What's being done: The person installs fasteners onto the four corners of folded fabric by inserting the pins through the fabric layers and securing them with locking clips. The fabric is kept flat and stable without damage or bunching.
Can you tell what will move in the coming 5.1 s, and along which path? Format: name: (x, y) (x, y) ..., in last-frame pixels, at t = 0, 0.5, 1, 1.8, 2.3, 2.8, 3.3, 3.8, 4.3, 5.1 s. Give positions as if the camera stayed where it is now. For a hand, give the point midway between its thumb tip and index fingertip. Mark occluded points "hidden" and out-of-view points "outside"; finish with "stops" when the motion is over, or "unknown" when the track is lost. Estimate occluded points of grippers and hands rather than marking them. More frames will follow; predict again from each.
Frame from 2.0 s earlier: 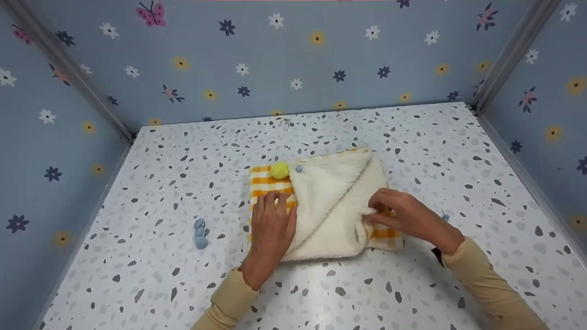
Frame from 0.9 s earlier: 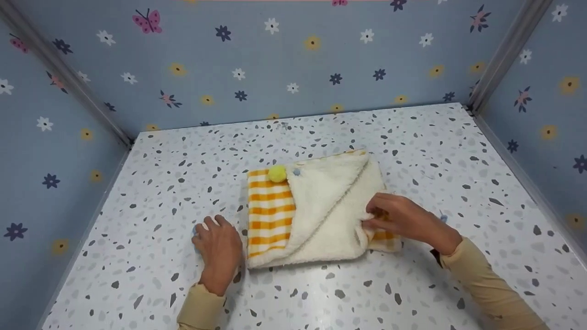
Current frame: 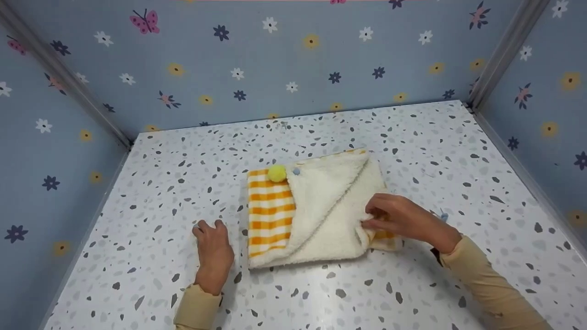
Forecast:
left hand: (212, 228) (215, 230) (222, 216) (270, 188) (298, 188) (322, 193) (339, 198) (346, 201) (348, 201) (355, 203)

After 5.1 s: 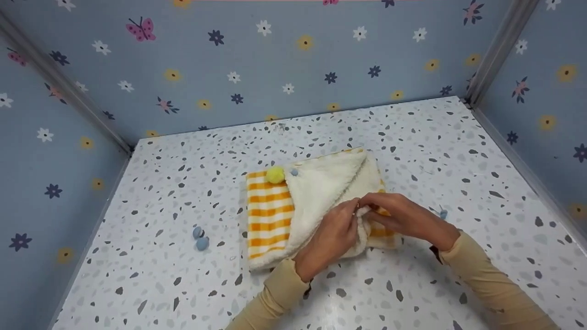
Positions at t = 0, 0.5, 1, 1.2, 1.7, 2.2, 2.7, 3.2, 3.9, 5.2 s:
round blue fastener cap: hidden (358, 197) (348, 196) (345, 187) (332, 172) (315, 163) (300, 158) (290, 169) (291, 169) hidden
small blue-headed fastener pin: hidden hidden (356, 201) (351, 193) (336, 178) (321, 170) (306, 162) (298, 167) stops
left hand: (352, 203) (351, 212) (347, 208) (342, 203) (328, 192) (309, 186) (293, 183) (299, 192) (302, 188) (340, 200)
right hand: (354, 210) (359, 202) (356, 206) (352, 199) (340, 185) (325, 174) (309, 167) (299, 170) (300, 172) (339, 188)

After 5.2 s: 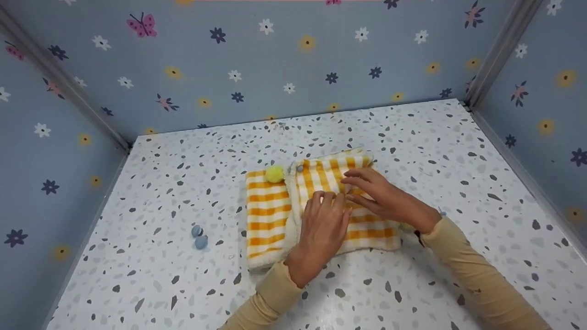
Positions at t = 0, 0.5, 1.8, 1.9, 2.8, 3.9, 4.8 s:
small blue-headed fastener pin: (442, 215) (442, 215) (442, 215) (442, 215) (442, 215) (432, 213) (404, 206)
left hand: (341, 200) (362, 219) (362, 232) (360, 232) (358, 221) (352, 195) (352, 195)
right hand: (339, 189) (354, 197) (387, 211) (391, 211) (424, 217) (424, 214) (397, 207)

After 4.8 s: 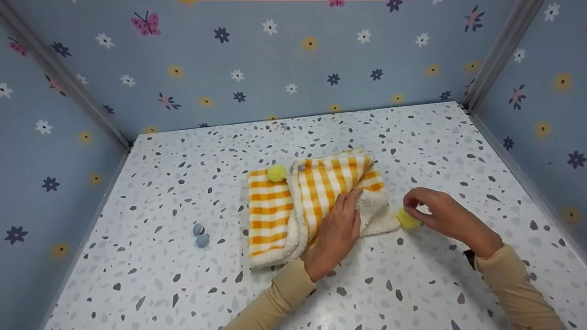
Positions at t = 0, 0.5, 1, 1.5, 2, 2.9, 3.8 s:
small blue-headed fastener pin: (406, 205) (389, 204) (382, 204) (369, 210) hidden hidden hidden
left hand: (354, 194) (350, 191) (348, 193) (350, 193) (353, 199) (355, 205) (308, 195)
right hand: (398, 206) (382, 204) (377, 205) (366, 212) (361, 210) (361, 207) (363, 212)

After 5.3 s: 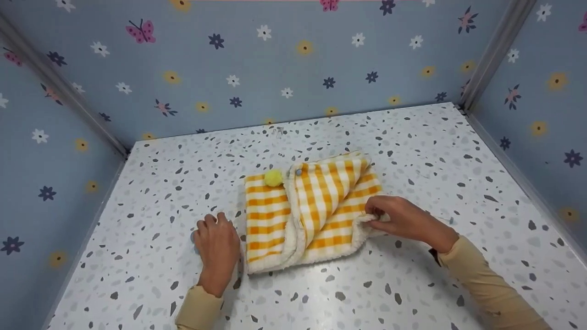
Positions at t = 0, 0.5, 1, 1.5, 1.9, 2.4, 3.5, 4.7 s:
left hand: (219, 216) (207, 232) (207, 231) (205, 230) (214, 217) (246, 195) (304, 194) (344, 199)

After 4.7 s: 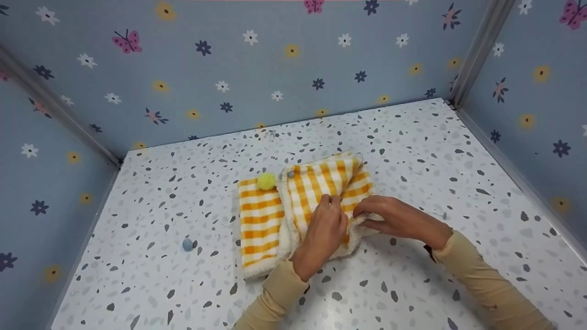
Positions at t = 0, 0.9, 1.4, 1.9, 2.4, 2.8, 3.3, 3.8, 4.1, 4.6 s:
round blue fastener cap: hidden hidden (349, 206) (353, 208) (340, 191) (326, 182) (303, 175) (298, 179) stops
left hand: (336, 200) (349, 207) (344, 204) (340, 209) (332, 198) (321, 192) (304, 189) stops
right hand: (350, 219) (350, 216) (352, 208) (356, 208) (346, 194) (334, 184) (308, 175) (299, 178) stops

